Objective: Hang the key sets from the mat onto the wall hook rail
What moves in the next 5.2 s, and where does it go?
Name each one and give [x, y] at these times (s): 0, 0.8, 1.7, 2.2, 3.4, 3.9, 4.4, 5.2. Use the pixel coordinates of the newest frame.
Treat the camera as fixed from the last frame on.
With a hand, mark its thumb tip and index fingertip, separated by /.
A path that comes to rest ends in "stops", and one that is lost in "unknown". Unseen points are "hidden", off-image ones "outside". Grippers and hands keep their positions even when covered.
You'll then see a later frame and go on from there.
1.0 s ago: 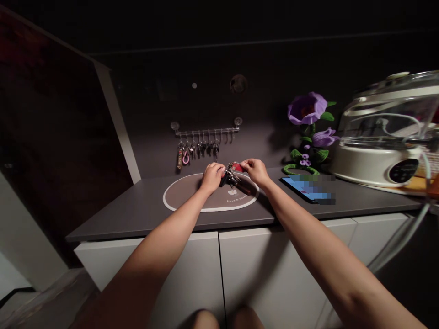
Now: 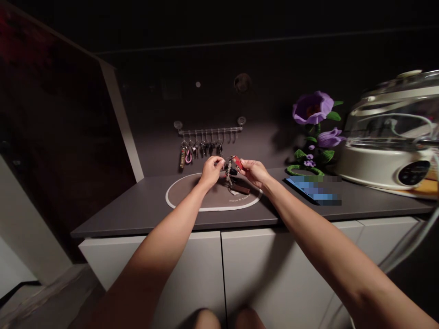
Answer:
key set with black car fob and red tag: [233, 168] [220, 172] [220, 168] [224, 159] [225, 152] stops
left hand: [224, 160]/[224, 162] [215, 153]/[216, 158] [213, 152]/[214, 155] [211, 155]/[212, 157] [212, 157]/[214, 159] [214, 159]/[215, 161] [221, 164]/[220, 166] [227, 174]/[226, 174]
right hand: [239, 161]/[238, 162] [232, 163]/[233, 164] [218, 157]/[219, 157] [222, 143]/[225, 146] [228, 137]/[229, 138] [230, 141]/[230, 141] [229, 160]/[231, 161] [235, 182]/[237, 183]

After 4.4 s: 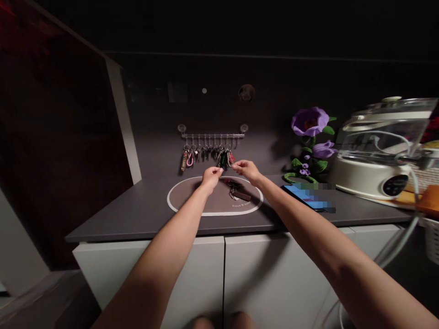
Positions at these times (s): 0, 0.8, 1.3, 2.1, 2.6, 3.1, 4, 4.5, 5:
key set with dark brown leather case: [239, 194] [239, 192] [240, 191] [238, 186] [236, 184] [230, 180] [235, 176] [236, 156] [234, 154]
left hand: [224, 169]/[223, 171] [229, 179]/[228, 179] [232, 180]/[233, 179] [234, 178]/[235, 175] [233, 177]/[234, 175] [228, 169]/[229, 166] [228, 169]/[230, 168] [224, 167]/[226, 171] [222, 168]/[225, 171]
right hand: [232, 166]/[234, 167] [237, 187]/[238, 188] [239, 178]/[238, 181] [237, 174]/[235, 175] [236, 173]/[233, 173] [235, 171]/[234, 173] [241, 161]/[240, 164] [240, 142]/[240, 146] [237, 140]/[236, 144]

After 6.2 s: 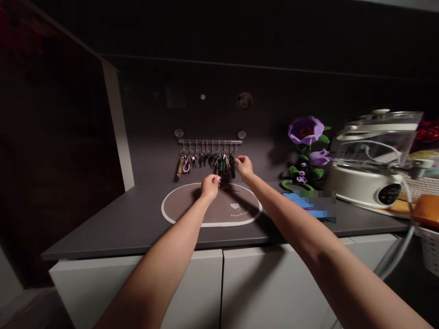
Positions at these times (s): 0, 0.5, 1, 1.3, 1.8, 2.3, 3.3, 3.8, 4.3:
small key with red tag: [226, 187] [226, 187] [224, 187] [225, 186] [224, 185] [227, 184] [239, 156] [238, 158] [239, 163]
right hand: [236, 159]/[236, 158] [230, 185]/[230, 186] [229, 188]/[227, 188] [228, 188]/[228, 189] [227, 183]/[227, 184] [228, 176]/[228, 176] [239, 146]/[241, 146] [239, 150]/[240, 150] [237, 162]/[241, 157]

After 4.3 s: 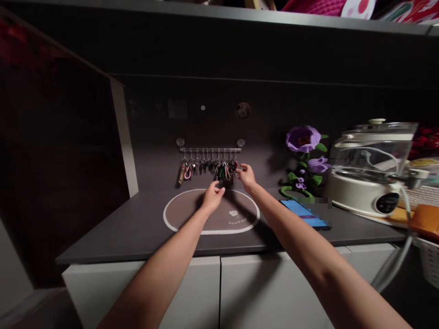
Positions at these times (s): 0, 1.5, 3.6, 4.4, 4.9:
key set with black car fob and red tag: [224, 172] [224, 172] [215, 199] hidden hidden
key set with dark brown leather case: [233, 171] [233, 171] [227, 199] hidden hidden
small key with red tag: [238, 171] [235, 167] [224, 185] hidden hidden
key set with tan strap: [182, 174] [181, 172] [190, 202] hidden hidden
key set with pink loop: [188, 172] [187, 173] [196, 199] hidden hidden
bunch of dark-headed keys: [204, 167] [204, 167] [206, 199] stops
left hand: [224, 189]/[220, 181] [191, 166]/[184, 161] unknown
right hand: [236, 171]/[239, 165] [233, 164]/[237, 163] [219, 188]/[219, 190] [215, 189]/[218, 214] [229, 188]/[227, 212]

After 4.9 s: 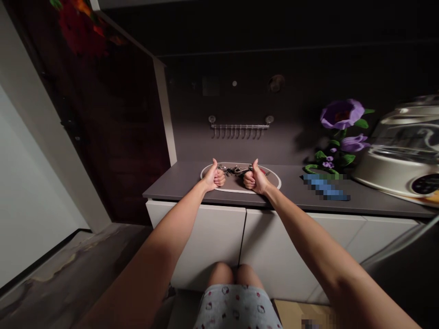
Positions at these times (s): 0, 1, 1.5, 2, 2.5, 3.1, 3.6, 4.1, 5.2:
small set of silver keys: hidden hidden hidden [218, 163] [215, 163] [217, 159] [218, 148] [214, 139] [216, 141]
left hand: [211, 158]/[215, 175] [216, 156]/[217, 156] [217, 166]/[215, 168] [215, 164]/[215, 166] [218, 157]/[216, 159] [218, 155]/[216, 157] [209, 151]/[211, 156] stops
right hand: [258, 159]/[255, 178] [223, 155]/[222, 154] [222, 162]/[221, 163] [221, 164]/[219, 165] [219, 163]/[218, 163] [220, 157]/[220, 159] [219, 143]/[221, 145] [217, 133]/[217, 133] [215, 139]/[216, 139]

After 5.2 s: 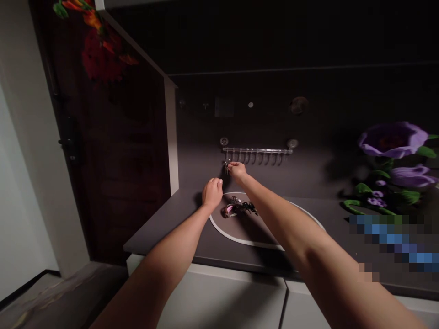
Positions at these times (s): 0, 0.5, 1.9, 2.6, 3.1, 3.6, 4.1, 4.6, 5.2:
key set with tan strap: [224, 212] [224, 212] [228, 206] [233, 204] [235, 203] [237, 196] [244, 194] [243, 181] [234, 168]
left hand: [221, 180]/[222, 186] [228, 185]/[229, 188] [234, 191]/[230, 192] [225, 179]/[222, 180] [225, 177]/[222, 179] [224, 178]/[222, 178] [230, 191]/[230, 188] [229, 189]/[231, 193] [227, 187]/[228, 191]
right hand: [227, 165]/[228, 164] [235, 177]/[236, 177] [239, 196]/[237, 197] [234, 194]/[232, 192] [233, 192]/[233, 192] [236, 188]/[237, 190] [241, 182]/[242, 183] [240, 167]/[242, 168] [235, 154]/[236, 156]

